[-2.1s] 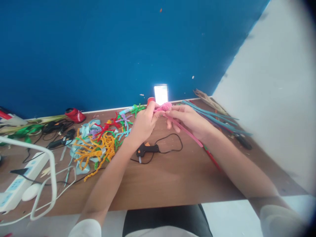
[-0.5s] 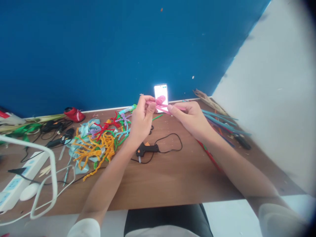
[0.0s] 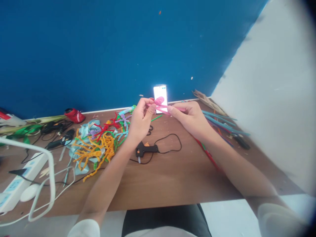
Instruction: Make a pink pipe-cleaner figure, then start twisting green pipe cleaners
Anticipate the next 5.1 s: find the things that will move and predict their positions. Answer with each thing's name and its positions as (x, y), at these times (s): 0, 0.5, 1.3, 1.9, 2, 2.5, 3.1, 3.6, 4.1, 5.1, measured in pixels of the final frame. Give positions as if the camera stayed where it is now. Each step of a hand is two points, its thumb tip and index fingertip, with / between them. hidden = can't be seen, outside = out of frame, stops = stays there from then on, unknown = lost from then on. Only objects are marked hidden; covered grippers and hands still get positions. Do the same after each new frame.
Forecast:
pink pipe-cleaner figure: (156, 105) (156, 105) (144, 101) (147, 103) (146, 102) (151, 103) (158, 107) (159, 108) (160, 108) (163, 109)
left hand: (157, 103)/(155, 105) (155, 103)/(153, 109) (144, 96)/(144, 103) (147, 101)/(145, 106) (146, 101)/(144, 106) (150, 101)/(148, 105) (157, 106)/(156, 111) (161, 109)/(158, 112) (163, 109)/(165, 107) (169, 110)/(169, 112)
right hand: (167, 107)/(175, 121) (169, 109)/(175, 123) (171, 103)/(173, 115) (171, 107)/(172, 116) (171, 106)/(168, 112) (175, 107)/(167, 108) (163, 113)/(160, 111) (162, 114)/(162, 120) (164, 115)/(165, 121) (167, 109)/(169, 121)

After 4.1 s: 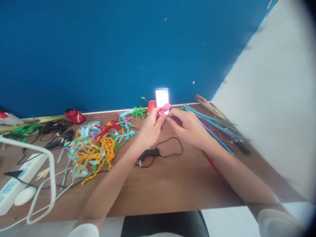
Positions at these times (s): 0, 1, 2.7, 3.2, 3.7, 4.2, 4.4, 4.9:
pink pipe-cleaner figure: (163, 112) (167, 112) (159, 108) (146, 103) (144, 102) (144, 102) (143, 102) (147, 103)
left hand: (167, 113)/(168, 110) (173, 114)/(172, 116) (158, 106)/(158, 117) (148, 99)/(147, 111) (143, 98)/(143, 110) (142, 96)/(142, 110) (142, 96)/(142, 111) (146, 101)/(148, 113)
right hand: (168, 119)/(168, 125) (172, 113)/(173, 125) (170, 118)/(177, 125) (175, 111)/(176, 112) (173, 113)/(173, 113) (176, 110)/(173, 111) (178, 108)/(176, 107) (178, 107)/(173, 108)

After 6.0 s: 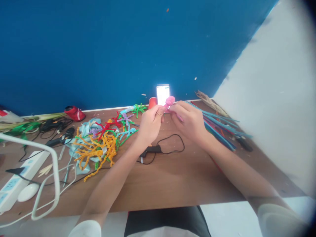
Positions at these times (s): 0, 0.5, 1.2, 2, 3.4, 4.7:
pink pipe-cleaner figure: (166, 107) (164, 106) (166, 105) (164, 104) (160, 104) (165, 98)
left hand: (166, 105)/(163, 120) (163, 103)/(163, 115) (167, 105)/(168, 109) (164, 105)/(165, 105) (162, 103)/(161, 109) (163, 100)/(165, 105)
right hand: (173, 112)/(168, 114) (172, 109)/(171, 117) (170, 110)/(172, 114) (172, 109)/(170, 113) (177, 114)/(174, 114) (168, 103)/(166, 110)

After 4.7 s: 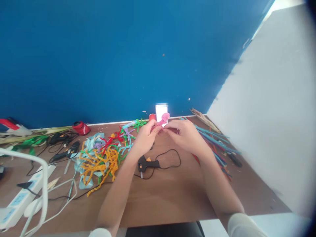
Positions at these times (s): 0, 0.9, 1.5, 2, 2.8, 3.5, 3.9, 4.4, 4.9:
left hand: (161, 125)/(162, 128) (159, 125)/(159, 128) (159, 125)/(160, 129) (158, 124)/(159, 132) (157, 123)/(156, 137) (159, 125)/(158, 137) (159, 125)/(158, 133) (161, 126)/(159, 136) (161, 127)/(163, 130)
right hand: (165, 129)/(163, 133) (162, 129)/(168, 137) (166, 127)/(169, 135) (162, 129)/(163, 136) (162, 127)/(164, 131) (163, 124)/(164, 126) (162, 125)/(163, 129) (165, 127)/(164, 128) (166, 124)/(169, 128)

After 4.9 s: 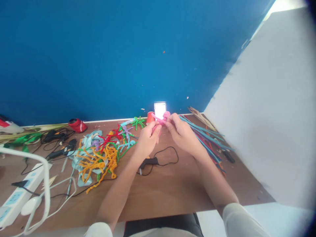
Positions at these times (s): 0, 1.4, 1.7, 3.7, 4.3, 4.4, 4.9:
pink pipe-cleaner figure: (163, 122) (160, 123) (160, 123) (160, 122) (157, 122) (156, 121) (153, 119)
left hand: (162, 126)/(163, 128) (159, 121)/(160, 124) (160, 122)/(162, 123) (162, 123)/(161, 130) (158, 121)/(157, 124) (157, 120)/(156, 124) (153, 119)/(152, 124)
right hand: (167, 123)/(169, 127) (163, 127)/(163, 129) (164, 125)/(167, 133) (166, 125)/(162, 126) (165, 124)/(170, 133) (165, 125)/(170, 133) (170, 126)/(168, 127)

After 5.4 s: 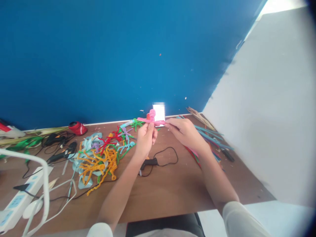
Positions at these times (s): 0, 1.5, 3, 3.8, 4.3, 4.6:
pink pipe-cleaner figure: (152, 121) (153, 122) (160, 125) (162, 128) (161, 132) (160, 131)
left hand: (154, 121)/(156, 131) (154, 121)/(156, 130) (161, 126)/(161, 134) (160, 126)/(161, 130) (158, 125)/(157, 136) (154, 124)/(154, 136)
right hand: (166, 125)/(166, 131) (164, 126)/(164, 132) (162, 127)/(163, 132) (164, 131)/(166, 137) stops

